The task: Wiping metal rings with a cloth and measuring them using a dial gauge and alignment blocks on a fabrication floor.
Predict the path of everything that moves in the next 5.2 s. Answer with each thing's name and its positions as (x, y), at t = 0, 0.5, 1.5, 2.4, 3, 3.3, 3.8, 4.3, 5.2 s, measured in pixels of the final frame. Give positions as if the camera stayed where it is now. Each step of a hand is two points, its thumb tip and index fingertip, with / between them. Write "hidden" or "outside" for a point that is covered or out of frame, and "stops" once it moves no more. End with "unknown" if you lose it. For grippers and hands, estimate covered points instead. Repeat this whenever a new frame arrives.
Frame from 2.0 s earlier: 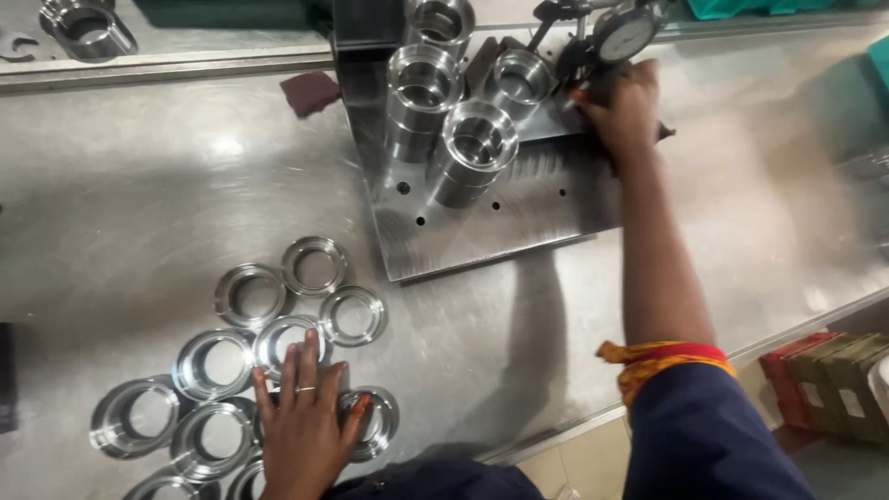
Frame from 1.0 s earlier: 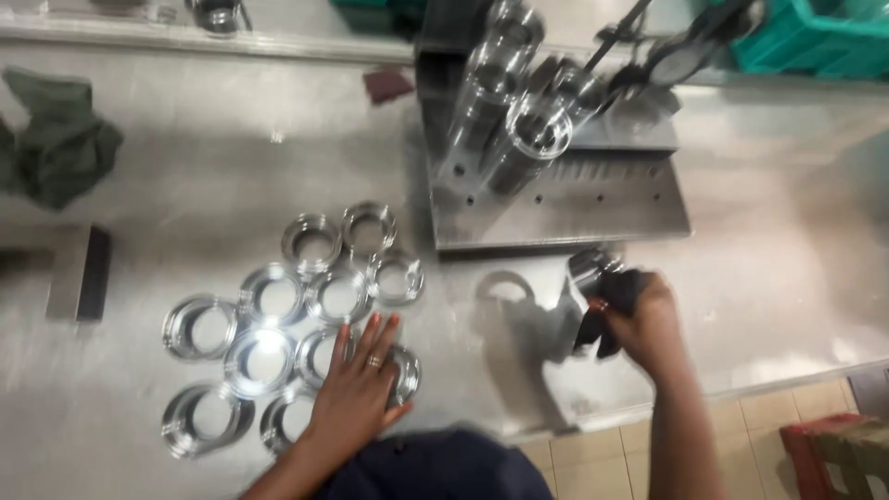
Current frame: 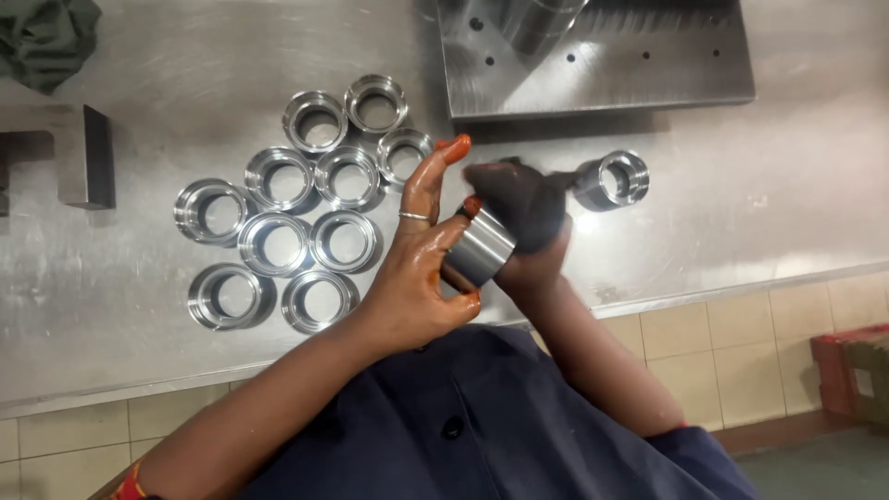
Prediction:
dark cloth: (525, 199) (523, 284) (460, 281) outside outside outside (698, 191) (569, 163) (313, 123)
shiny steel ring: (476, 249) (455, 231) (432, 249) outside outside outside (719, 155) (638, 151) (638, 151)
left hand: (482, 286)/(486, 223) (431, 218)/(461, 186) (409, 216)/(435, 211) (370, 175)/(339, 122) (371, 175)/(340, 118) (373, 179)/(345, 133) (380, 192)/(354, 147) (351, 241)/(303, 180) (268, 237)/(201, 194)
right hand: (462, 226)/(475, 189) (479, 282)/(509, 236) (434, 309)/(442, 275) outside outside outside (701, 163)/(728, 165) (570, 179)/(577, 151) (316, 160)/(331, 141)

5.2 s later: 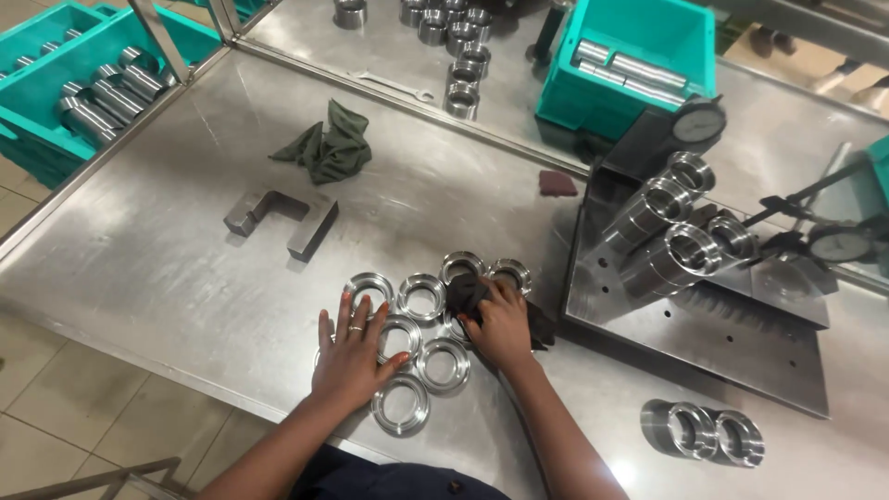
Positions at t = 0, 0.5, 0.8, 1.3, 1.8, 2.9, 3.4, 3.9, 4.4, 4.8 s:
dark cloth: (475, 296) (472, 301) (470, 297) (472, 291) (474, 295) (508, 334) (733, 468) (679, 415) (709, 452) (740, 492)
shiny steel ring: hidden hidden hidden hidden hidden hidden (535, 379) (741, 466) (743, 449) (729, 463)
shiny steel ring: (458, 324) (458, 324) (458, 324) (458, 324) (458, 324) (483, 366) (521, 384) stops
shiny steel ring: (510, 275) (510, 275) (510, 275) (510, 275) (510, 275) (516, 311) (505, 327) stops
left hand: (407, 354)/(382, 303) (426, 345)/(400, 298) (425, 347)/(406, 299) (431, 350)/(409, 298) (433, 355)/(413, 301) (424, 357)/(397, 309) (534, 410)/(518, 380) (661, 497)/(683, 466) (680, 481)/(671, 401) (639, 428)/(651, 406)
right hand: (463, 319)/(479, 313) (461, 322)/(479, 314) (453, 322)/(481, 312) (456, 320)/(480, 303) (461, 320)/(476, 295) (499, 367)/(512, 353) (759, 460)/(708, 402) (644, 433)/(647, 407) (682, 450)/(680, 420) outside/(701, 459)

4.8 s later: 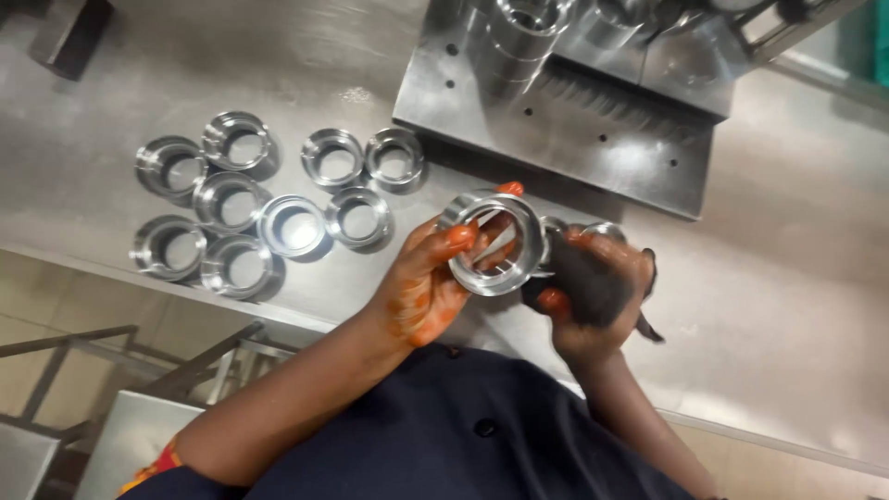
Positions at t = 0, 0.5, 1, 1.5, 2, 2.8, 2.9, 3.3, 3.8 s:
dark cloth: (586, 278) (550, 253) (545, 236) (716, 45) (713, 46) (564, 308) (598, 290) (517, 243) (523, 238)
shiny steel ring: (492, 242) (486, 250) (544, 184) (726, 4) (701, 12) (542, 282) (550, 283) stops
shiny steel ring: (358, 217) (358, 217) (358, 217) (358, 217) (358, 217) (342, 211) (337, 214) (482, 288) (455, 219)
left hand: (456, 226)/(498, 202) (443, 202)/(484, 209) (454, 193)/(471, 175) (383, 185)/(346, 144) (381, 189)/(345, 148) (373, 241)/(351, 219) (382, 238)/(362, 220) (480, 309)/(509, 250) (472, 281)/(489, 190)
right hand: (530, 294)/(551, 251) (509, 287)/(518, 258) (522, 261)/(538, 221) (689, 73)/(712, 60) (678, 52)/(709, 37) (575, 331)/(572, 316) (588, 309)/(587, 292) (476, 249)/(489, 217) (505, 237)/(511, 201)

